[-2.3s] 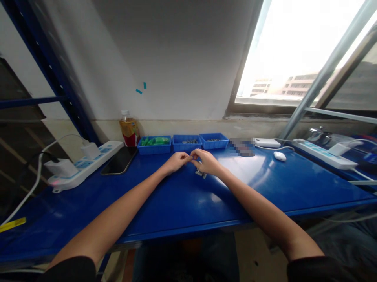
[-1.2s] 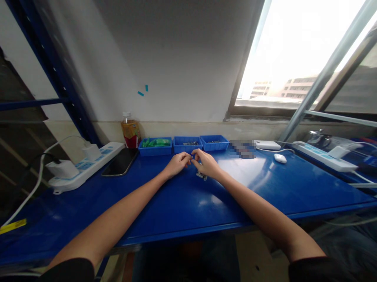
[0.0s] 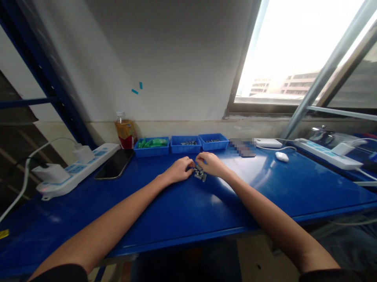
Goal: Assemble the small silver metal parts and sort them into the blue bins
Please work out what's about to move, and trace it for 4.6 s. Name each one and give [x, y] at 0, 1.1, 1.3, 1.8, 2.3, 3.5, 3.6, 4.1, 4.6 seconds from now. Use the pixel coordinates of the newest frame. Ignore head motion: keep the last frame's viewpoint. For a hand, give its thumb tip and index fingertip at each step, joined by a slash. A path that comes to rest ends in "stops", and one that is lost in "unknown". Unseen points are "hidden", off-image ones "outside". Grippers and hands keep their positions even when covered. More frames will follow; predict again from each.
left hand: [194, 170]/[195, 170] [190, 158]/[189, 162] [192, 159]/[191, 160] [192, 157]/[192, 163] [195, 163]/[192, 157] [193, 174]/[198, 173] [195, 174]/[196, 173] [192, 164]/[191, 161] [194, 166]/[193, 162]
right hand: [198, 161]/[196, 164] [192, 163]/[190, 162] [194, 162]/[192, 160] [194, 161]/[191, 158] [194, 156]/[195, 160] [211, 145]/[211, 143] [206, 154]/[206, 154] [195, 166]/[193, 164] [194, 162]/[196, 167]

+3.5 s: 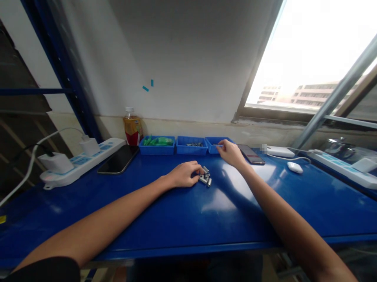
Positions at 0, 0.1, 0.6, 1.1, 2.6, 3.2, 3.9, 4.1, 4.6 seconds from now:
left hand: [198, 177]/[203, 176] [200, 177]/[202, 177] [198, 166]/[196, 162] [199, 168]/[199, 164] [197, 162]/[198, 166] [201, 179]/[205, 179] [200, 166]/[198, 158] [200, 164]/[198, 159] [199, 160]/[198, 165]
right hand: [218, 147]/[219, 145] [213, 157]/[213, 157] [200, 168]/[199, 166] [200, 164]/[201, 170] [201, 165]/[199, 160] [223, 144]/[226, 139] [201, 168]/[199, 167] [201, 165]/[200, 166] [200, 165]/[199, 161]

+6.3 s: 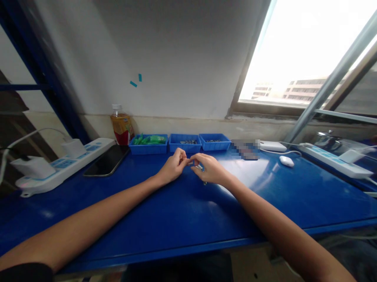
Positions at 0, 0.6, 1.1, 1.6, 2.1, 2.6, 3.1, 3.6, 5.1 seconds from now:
small silver metal part: hidden hidden hidden hidden hidden hidden [194, 157] [189, 161] [196, 138]
left hand: [190, 159]/[186, 160] [192, 163]/[192, 161] [191, 160]/[191, 159] [190, 145]/[187, 145] [193, 175]/[198, 171] [185, 167]/[187, 162] [193, 145]/[196, 141] [187, 163]/[188, 164] [196, 171]/[204, 169]
right hand: [193, 167]/[190, 163] [194, 160]/[195, 167] [195, 159]/[196, 163] [201, 154]/[200, 157] [200, 159]/[200, 164] [192, 173]/[195, 169] [196, 159]/[197, 163] [190, 164]/[190, 162] [196, 141]/[199, 137]

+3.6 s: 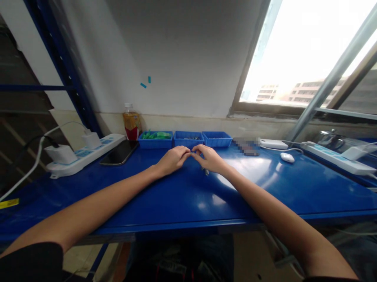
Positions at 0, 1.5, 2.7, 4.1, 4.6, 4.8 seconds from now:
small silver metal part: [191, 152] [198, 133] hidden hidden hidden hidden
left hand: [190, 154]/[190, 155] [197, 162]/[205, 161] [195, 150]/[195, 155] stops
right hand: [192, 155]/[192, 154] [198, 135]/[201, 133] [198, 155]/[198, 152] [200, 156]/[199, 155] [199, 151]/[198, 153] [199, 154]/[197, 152]

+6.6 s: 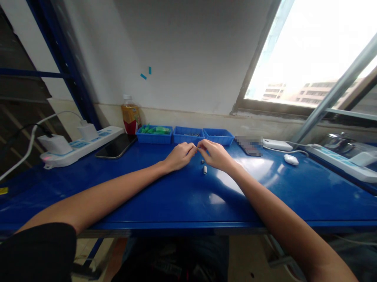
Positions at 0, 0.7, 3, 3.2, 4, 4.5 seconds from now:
small silver metal part: [202, 162] hidden [198, 146] [198, 145] [196, 144] [193, 146]
left hand: [197, 149]/[196, 155] [195, 150]/[191, 147] unknown

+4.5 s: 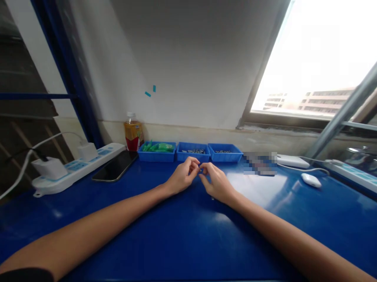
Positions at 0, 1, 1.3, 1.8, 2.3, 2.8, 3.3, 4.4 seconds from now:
blue bin of silver metal parts: [193, 152] [193, 152] [193, 152] [193, 152] [193, 152] [193, 152] [193, 152] [200, 163]
blue bin of assembled silver parts: [226, 153] [226, 153] [226, 153] [226, 153] [226, 153] [226, 153] [226, 153] [232, 160]
small silver metal part: [213, 197] [213, 197] [213, 197] [209, 187] [205, 176] [203, 176] hidden hidden
left hand: [200, 169]/[199, 165] [202, 172]/[200, 178] [213, 200]/[215, 189] [201, 184]/[203, 184] [206, 179]/[205, 177] [201, 169]/[201, 182] [205, 179]/[205, 176] [200, 181]/[197, 169]
right hand: [202, 174]/[200, 171] [205, 173]/[202, 172] [226, 152]/[229, 148] [208, 185]/[204, 182] [208, 176]/[210, 184] [206, 178]/[207, 181] [212, 146]/[215, 152] [246, 164]/[242, 159]

